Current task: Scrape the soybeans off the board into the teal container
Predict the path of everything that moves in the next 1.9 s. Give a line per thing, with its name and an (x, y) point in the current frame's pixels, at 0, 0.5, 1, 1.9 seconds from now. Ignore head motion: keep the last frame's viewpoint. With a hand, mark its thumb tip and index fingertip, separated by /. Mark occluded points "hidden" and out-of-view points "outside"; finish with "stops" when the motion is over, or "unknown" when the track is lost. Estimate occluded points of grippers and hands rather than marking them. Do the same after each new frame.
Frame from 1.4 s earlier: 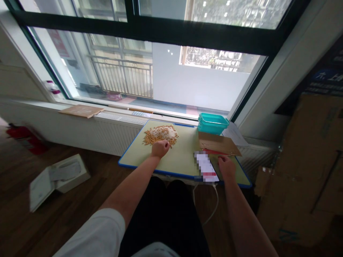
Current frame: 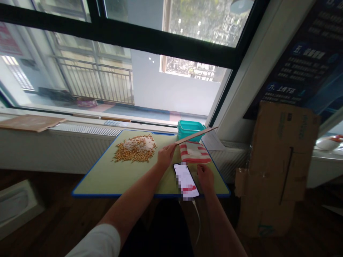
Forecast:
brown cardboard piece: (194, 136) (177, 123) (171, 127) (165, 125)
left hand: (175, 149)/(177, 144) (162, 143)/(162, 141) (158, 144)/(158, 142) (155, 144)/(155, 143)
right hand: (199, 168)/(196, 169) (197, 136)/(197, 128) (191, 128)/(192, 126) (194, 129)/(192, 128)

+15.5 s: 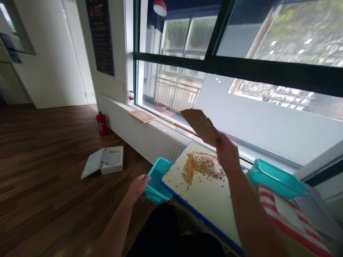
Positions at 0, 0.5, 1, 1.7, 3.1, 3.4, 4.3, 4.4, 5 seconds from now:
brown cardboard piece: (202, 126) (181, 134) (182, 143) (181, 150) (182, 156) (181, 158) (183, 160) (182, 160) (181, 165)
pile of soybeans: (202, 166) (202, 166) (202, 166) (202, 166) (202, 166) (202, 166) (197, 170) (197, 169) (194, 172)
left hand: (150, 177)/(150, 181) (149, 178)/(150, 181) (148, 182)/(150, 186) (150, 181)/(151, 183) (146, 185)/(148, 187) (147, 186)/(149, 186) (149, 186)/(150, 187) (149, 186)/(150, 188) (149, 191)/(149, 190)
right hand: (216, 140)/(215, 133) (194, 137)/(189, 134) (192, 143)/(188, 142) (191, 150)/(186, 149) (197, 154)/(190, 152) (198, 156)/(191, 155) (197, 157)/(192, 157) (197, 157)/(192, 157) (199, 164)/(191, 162)

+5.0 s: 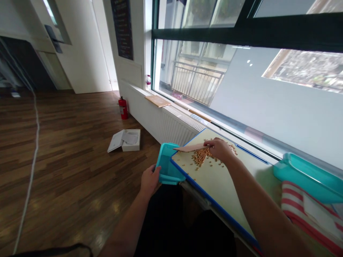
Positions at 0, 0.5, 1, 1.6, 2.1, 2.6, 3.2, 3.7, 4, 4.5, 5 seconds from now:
brown cardboard piece: (192, 147) (191, 151) (190, 154) (187, 158) (187, 161) (186, 166) (185, 169) (185, 163) (190, 147) (188, 130) (188, 134)
teal plastic container: (169, 164) (170, 165) (170, 164) (170, 167) (171, 171) (173, 177) (176, 185) (174, 181) (172, 180) (165, 173) (165, 173)
pile of soybeans: (205, 154) (203, 157) (205, 158) (206, 157) (213, 153) (215, 154) (216, 154) (212, 155) (204, 159) stops
left hand: (159, 166)/(160, 166) (160, 167)/(160, 166) (160, 168)/(159, 164) (161, 169)/(160, 165) (161, 173)/(161, 169) (165, 185)/(162, 176) (173, 192)/(170, 193) (170, 189)/(167, 190) (166, 187)/(163, 189) (156, 182)/(156, 183) (156, 180)/(155, 182)
right hand: (212, 148)/(203, 145) (211, 153)/(202, 149) (210, 155)/(201, 151) (210, 158)/(200, 156) (210, 161)/(199, 160) (211, 167)/(200, 164) (212, 169)/(200, 167) (209, 163)/(197, 160) (212, 149)/(203, 144) (201, 131)/(196, 129) (202, 134)/(196, 132)

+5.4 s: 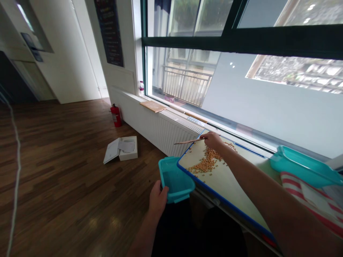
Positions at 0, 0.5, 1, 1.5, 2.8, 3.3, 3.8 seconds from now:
brown cardboard piece: (190, 141) (190, 144) (191, 152) (193, 162) (193, 180) (196, 184) (202, 194)
teal plastic container: (176, 179) (177, 177) (177, 178) (181, 181) hidden (195, 198) hidden
pile of soybeans: (209, 160) (209, 160) (208, 162) (210, 163) (222, 160) (225, 161) (228, 164)
left hand: (166, 187)/(165, 189) (167, 186)/(166, 188) (167, 186)/(166, 188) (172, 189)/(170, 192) unknown
right hand: (207, 140)/(199, 138) (208, 142)/(199, 141) (211, 150)/(201, 148) (214, 158)/(202, 157) (220, 173)/(207, 172) (223, 177)/(210, 176) (231, 186)/(217, 184)

